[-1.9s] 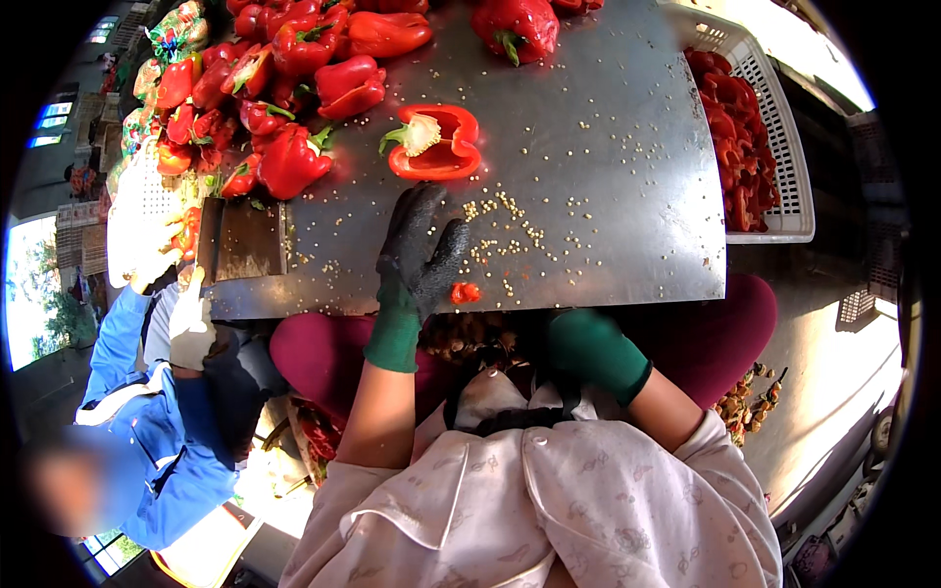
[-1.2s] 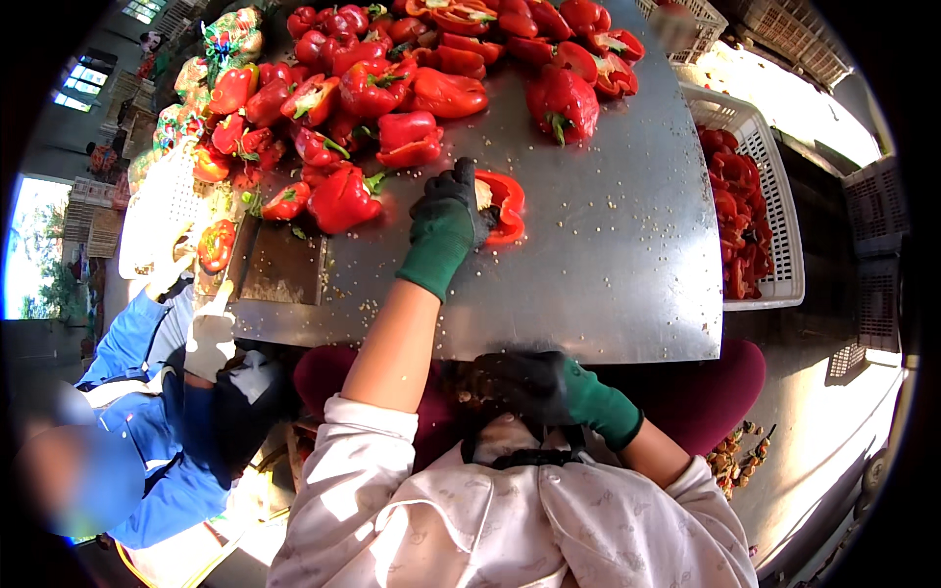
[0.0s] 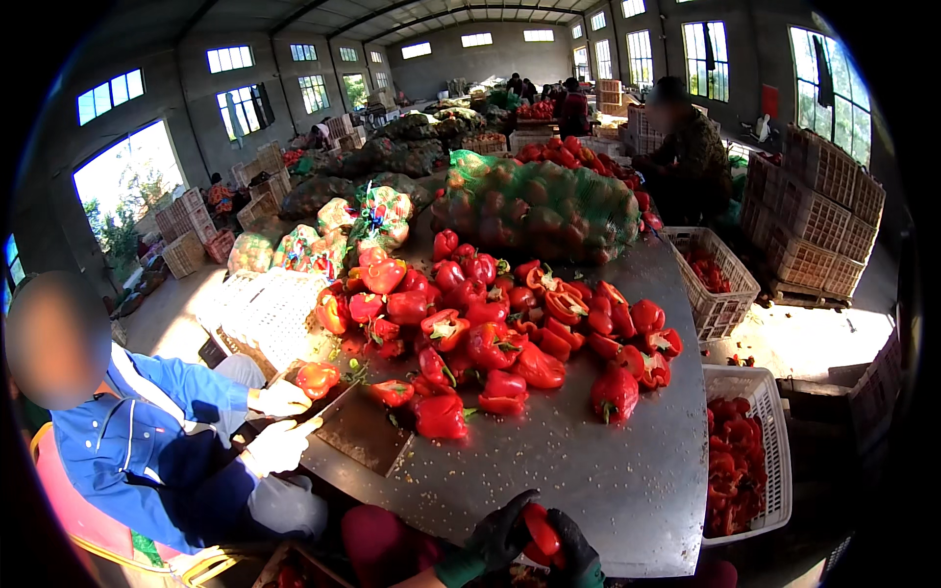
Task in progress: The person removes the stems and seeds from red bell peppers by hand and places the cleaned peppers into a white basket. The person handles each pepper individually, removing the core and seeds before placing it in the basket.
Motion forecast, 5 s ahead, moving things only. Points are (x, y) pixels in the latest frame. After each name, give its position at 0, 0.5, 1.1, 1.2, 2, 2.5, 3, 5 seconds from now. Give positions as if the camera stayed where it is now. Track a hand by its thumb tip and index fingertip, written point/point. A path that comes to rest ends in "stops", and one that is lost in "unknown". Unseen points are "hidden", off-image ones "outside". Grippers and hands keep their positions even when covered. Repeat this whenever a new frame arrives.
red pepper half with stem: (540, 534) (547, 515) hidden hidden hidden hidden hidden hidden
red bell pepper with green stem: (440, 416) (440, 416) (450, 411) (452, 406) (526, 519) (534, 511) (541, 520) hidden
left hand: (534, 530)/(532, 492) (500, 542)/(506, 513) (463, 435)/(436, 394) (466, 431)/(437, 391) (506, 506)/(528, 491) (523, 525)/(524, 479) (523, 526)/(522, 488) (507, 405)/(491, 364)
right hand: (536, 566)/(555, 515) (568, 525)/(562, 497) (652, 514)/(644, 492) (612, 523)/(605, 503) (557, 522)/(544, 490) (556, 509)/(540, 501) (531, 532)/(549, 503) (561, 538)/(566, 512)

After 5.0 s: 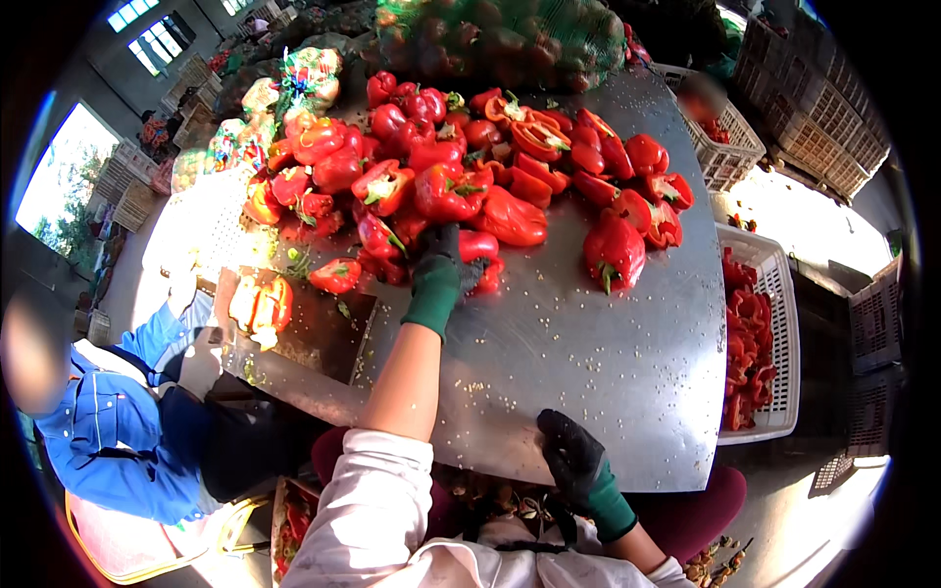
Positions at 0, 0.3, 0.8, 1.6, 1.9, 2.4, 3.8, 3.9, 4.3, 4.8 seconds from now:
red pepper half: (482, 275) (480, 326) (507, 389) (529, 411) (539, 421) (551, 418) (685, 377) (737, 351) hidden hidden
rounded red pepper half: (476, 245) (473, 293) (483, 334) (467, 353) (467, 353) (467, 353) (467, 353) (467, 353) (499, 392) (529, 418)
left hand: (475, 270)/(449, 221) (480, 318)/(454, 273) (503, 347)/(470, 332) (536, 405)/(536, 385) (543, 431)/(533, 386) (535, 417)/(532, 408) (473, 448)/(466, 409) (469, 398)/(457, 347) (513, 421)/(514, 363) (503, 437)/(496, 395)
right hand: (558, 444)/(561, 411) (527, 404)/(556, 348) (509, 395)/(526, 360) (513, 411)/(519, 381) (523, 434)/(521, 387) (535, 426)/(566, 384) (714, 397)/(696, 367) (726, 405)/(711, 370) (522, 428)/(516, 378) (553, 437)/(543, 395)

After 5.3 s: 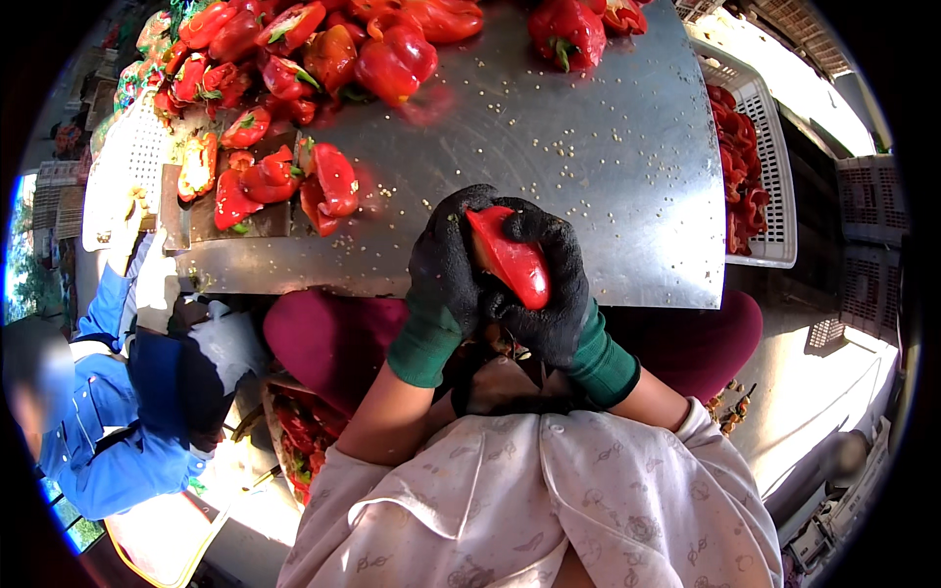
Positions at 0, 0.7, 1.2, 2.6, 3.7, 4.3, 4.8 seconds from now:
rounded red pepper half: (509, 257) (540, 264) (785, 147) hidden hidden hidden hidden
split red bell pepper: (328, 185) (328, 185) (338, 171) (634, 254) hidden hidden hidden
large red bell pepper: (566, 34) (566, 34) (566, 34) (566, 34) (543, 182) (533, 212) (498, 238)
left hand: (517, 259)/(487, 201) (450, 330)/(442, 290) (373, 203)/(330, 176) (402, 263)/(397, 223) (545, 173)/(539, 138) (495, 236)/(492, 240) (478, 255)/(464, 236)
right hand: (490, 298)/(508, 227) (566, 264)/(531, 219) (770, 193)/(739, 147) (632, 275)/(636, 218) (552, 193)/(563, 138) (550, 200)/(539, 182) (520, 277)/(514, 253)

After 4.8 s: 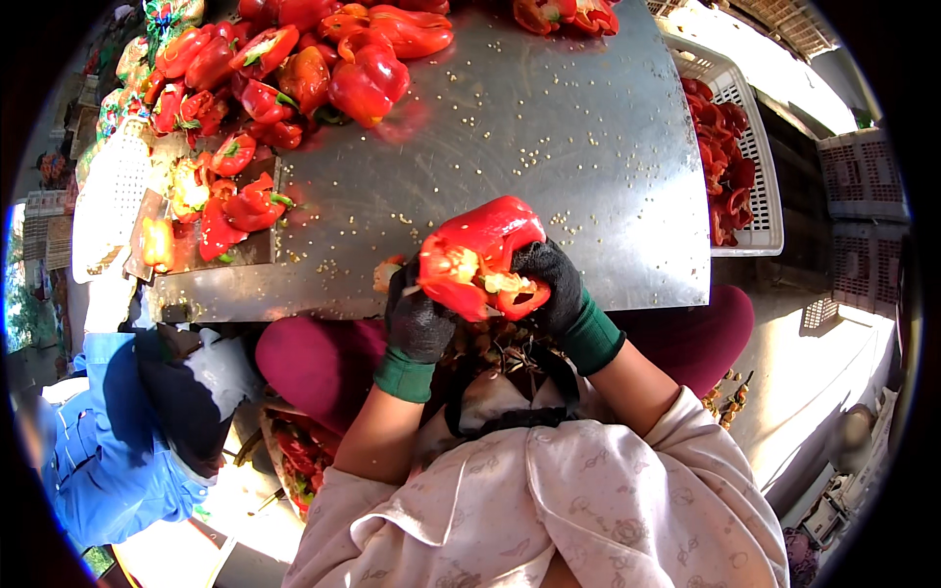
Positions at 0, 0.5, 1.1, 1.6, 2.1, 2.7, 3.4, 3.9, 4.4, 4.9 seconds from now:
large red bell pepper: (478, 254) (436, 203) (402, 227) (490, 242) (462, 263) (565, 194) (605, 225) (611, 250) hidden hidden
hollow red pepper piece: (518, 295) (519, 264) (544, 171) (542, 160) (542, 160) (542, 160) (542, 160) (542, 160) (529, 176) (556, 242)
red pepper strip: hidden hidden hidden hidden (404, 241) (472, 198) (471, 157) (505, 184) (782, 133) hidden
left hand: (459, 273)/(444, 255) (382, 245)/(410, 247) (345, 274)/(367, 304) (450, 307)/(453, 284) (442, 268)/(442, 238) (484, 340)/(468, 322) (441, 218)/(439, 182) (500, 192)/(497, 155) (527, 180)/(497, 139) (546, 240)/(528, 177)
right hand: (502, 292)/(494, 269) (515, 242)/(501, 223) (549, 160)/(568, 113) (502, 288)/(500, 245) (462, 282)/(473, 215) (560, 220)/(566, 162) (591, 263)/(594, 236) (612, 278)/(627, 234) (745, 193)/(755, 159) (561, 255)/(561, 207)

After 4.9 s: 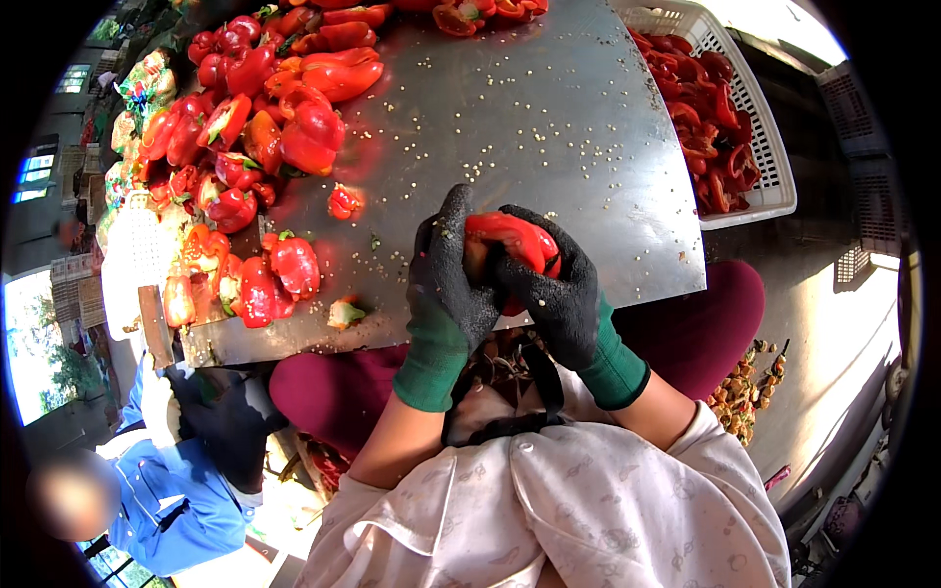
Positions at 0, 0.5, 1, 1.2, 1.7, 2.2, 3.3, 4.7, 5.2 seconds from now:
hollow red pepper piece: (512, 253) (498, 273) (473, 299) (441, 308) (410, 286) (464, 298) (482, 237) hidden hidden
glossy red pepper half: (294, 265) (294, 265) (294, 265) (294, 265) (294, 265) (294, 265) (294, 265) (294, 265) (395, 251)
left hand: (498, 255)/(462, 196) (459, 285)/(459, 267) (421, 333)/(400, 268) (427, 309)/(415, 264) (389, 298)/(379, 264) (432, 348)/(421, 326) (342, 325)/(327, 308) (351, 314)/(321, 287) (433, 290)/(372, 243)
right hand: (501, 273)/(508, 216) (489, 300)/(497, 234) (473, 313)/(469, 240) (462, 328)/(424, 264) (495, 374)/(471, 342) (483, 315)/(464, 252) (515, 239)/(471, 199) (471, 314)/(434, 281) (415, 286)/(421, 220)

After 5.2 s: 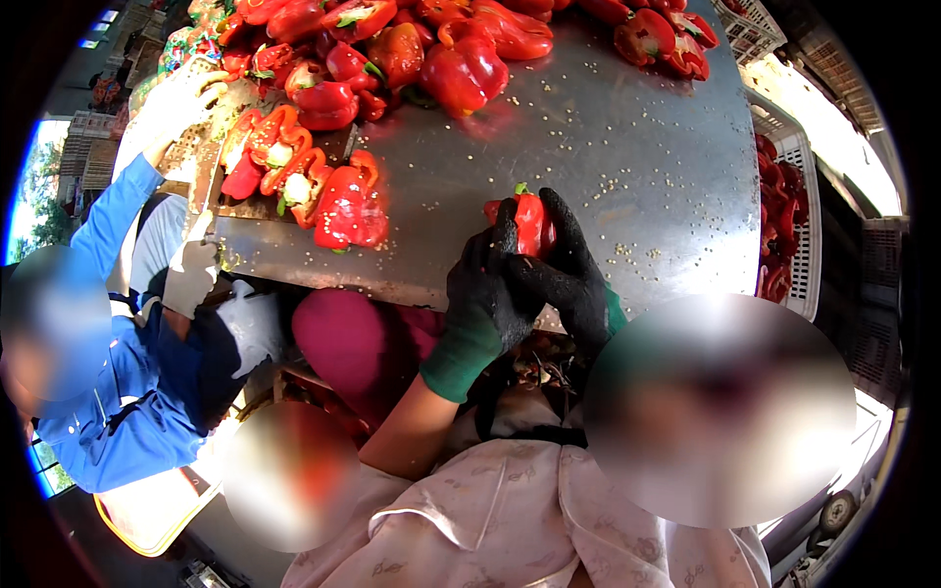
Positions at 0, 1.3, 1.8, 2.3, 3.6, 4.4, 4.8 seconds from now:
glossy red pepper half: (525, 223) (577, 303) (556, 283) (559, 271) hidden hidden hidden
cut red bell pepper: (350, 204) (350, 204) (350, 204) (350, 204) (371, 191) (531, 300) (526, 289)
small curved red pepper sliver: hidden (444, 241) (444, 241) (430, 226) hidden hidden hidden
left hand: (529, 275)/(501, 205) (503, 344)/(513, 302) (472, 318)/(476, 290) (435, 237)/(414, 212) (382, 212)/(344, 195) (475, 310)/(449, 262) (497, 229)/(468, 207)
right hand: (525, 265)/(543, 204) (585, 285)/(577, 229) (578, 277)/(553, 240) (575, 272)/(561, 227) (687, 274)/(658, 234) (547, 286)/(534, 242) (541, 276)/(538, 232)

